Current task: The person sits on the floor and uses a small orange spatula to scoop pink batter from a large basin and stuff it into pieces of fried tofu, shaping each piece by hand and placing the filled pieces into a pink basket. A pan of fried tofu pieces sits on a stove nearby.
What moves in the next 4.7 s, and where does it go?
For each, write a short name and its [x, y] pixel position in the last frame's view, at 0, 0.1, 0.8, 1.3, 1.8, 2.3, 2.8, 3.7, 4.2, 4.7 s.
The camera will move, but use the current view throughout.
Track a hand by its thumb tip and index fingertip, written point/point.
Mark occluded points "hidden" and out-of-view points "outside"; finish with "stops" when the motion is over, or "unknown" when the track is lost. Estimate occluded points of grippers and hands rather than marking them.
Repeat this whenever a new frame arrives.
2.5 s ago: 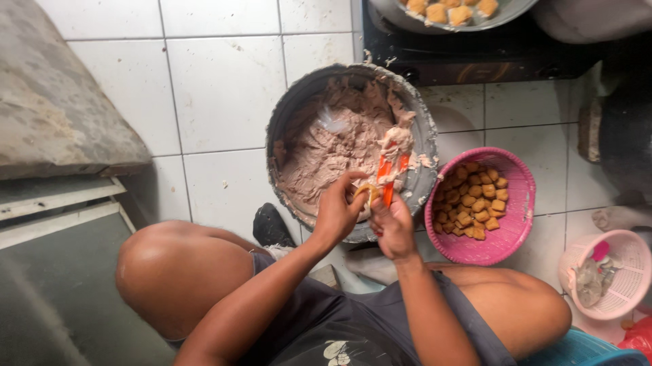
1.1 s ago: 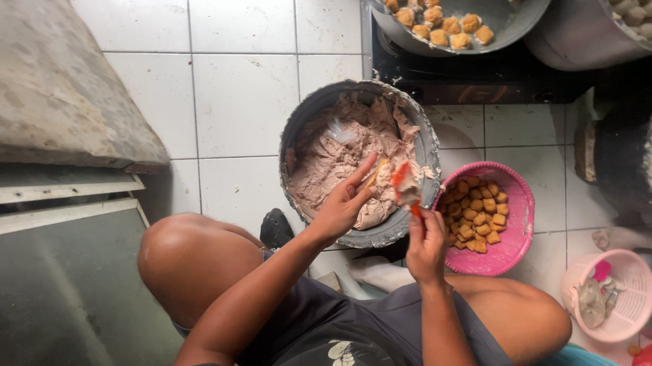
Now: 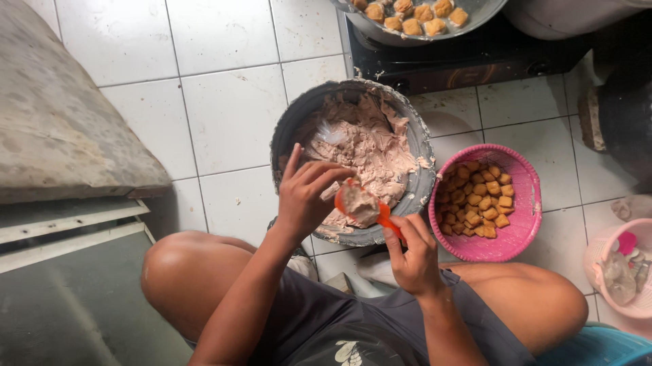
small orange spatula: [380, 213] [389, 206] [381, 217] [384, 222] [384, 222] [384, 222] [384, 222] [366, 204] [347, 189] [325, 172]
golden fried tofu piece: hidden hidden hidden hidden hidden hidden [413, 186] [230, 158] [244, 162] [282, 158]
left hand: [347, 188]/[349, 173] [349, 190]/[348, 173] [376, 62]/[378, 63] [329, 178]/[343, 182] [339, 190]/[352, 196] [339, 195]/[355, 199] [367, 197]/[378, 196] [223, 166]/[215, 157] [228, 166]/[233, 163] [276, 156]/[273, 150]
right hand: [390, 229]/[390, 221] [394, 220]/[393, 214] [380, 235]/[387, 219] [439, 202]/[445, 199] [436, 202]/[444, 184] [436, 187]/[440, 184] [409, 198]/[415, 197] [370, 212]/[368, 202] [285, 181]/[281, 177] [330, 187]/[325, 182]

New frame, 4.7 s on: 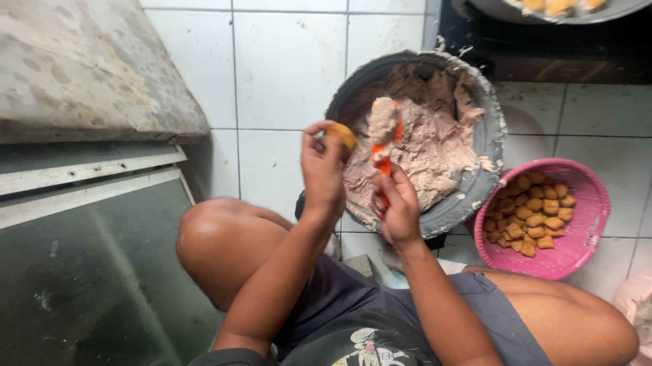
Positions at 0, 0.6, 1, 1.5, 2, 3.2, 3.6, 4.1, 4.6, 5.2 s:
small orange spatula: [383, 158] [475, 177] [470, 186] [439, 204] [471, 198] [413, 219] [410, 223] stops
golden fried tofu piece: [341, 135] [438, 198] [426, 169] [426, 169] [436, 178] [404, 204] hidden hidden hidden hidden
left hand: [336, 132]/[333, 124] [427, 191]/[432, 194] [413, 170]/[412, 174] [413, 175]/[407, 143] [431, 200]/[427, 145] [415, 199]/[416, 202] [483, 55]/[462, 29] [380, 172]/[388, 164] [392, 177]/[398, 172] [418, 190]/[425, 176]
right hand: [385, 176]/[379, 169] [458, 194]/[447, 191] [457, 200]/[442, 197] [439, 213]/[435, 205] [467, 209]/[469, 200] [414, 233]/[413, 221] [407, 242]/[414, 226] [493, 200]/[494, 198] [476, 203]/[465, 205] [462, 219]/[463, 201]

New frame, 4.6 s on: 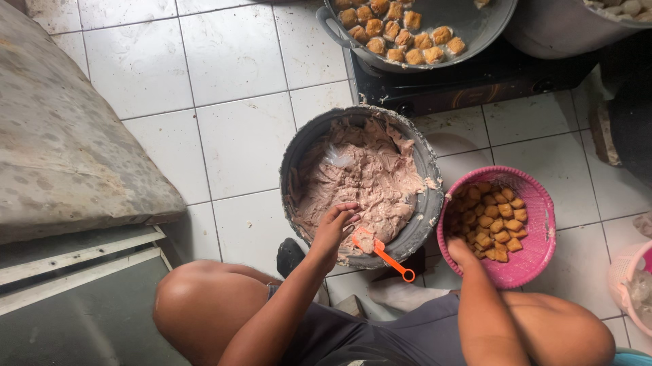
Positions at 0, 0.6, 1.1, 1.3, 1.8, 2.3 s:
small orange spatula: [382, 252] [382, 252] [382, 248] [383, 239] [353, 247] [317, 232]
golden fried tofu piece: hidden [411, 210] [279, 186] [258, 188] stops
left hand: [350, 213]/[356, 207] [371, 218]/[378, 205] [284, 194]/[271, 180] [260, 194]/[251, 182] [255, 188]/[258, 176] [248, 186]/[251, 181]
right hand: [436, 220]/[429, 224] [414, 236]/[412, 219] [397, 268]/[393, 245] [403, 251]/[398, 240] [362, 252]/[360, 250] [321, 236]/[314, 226]

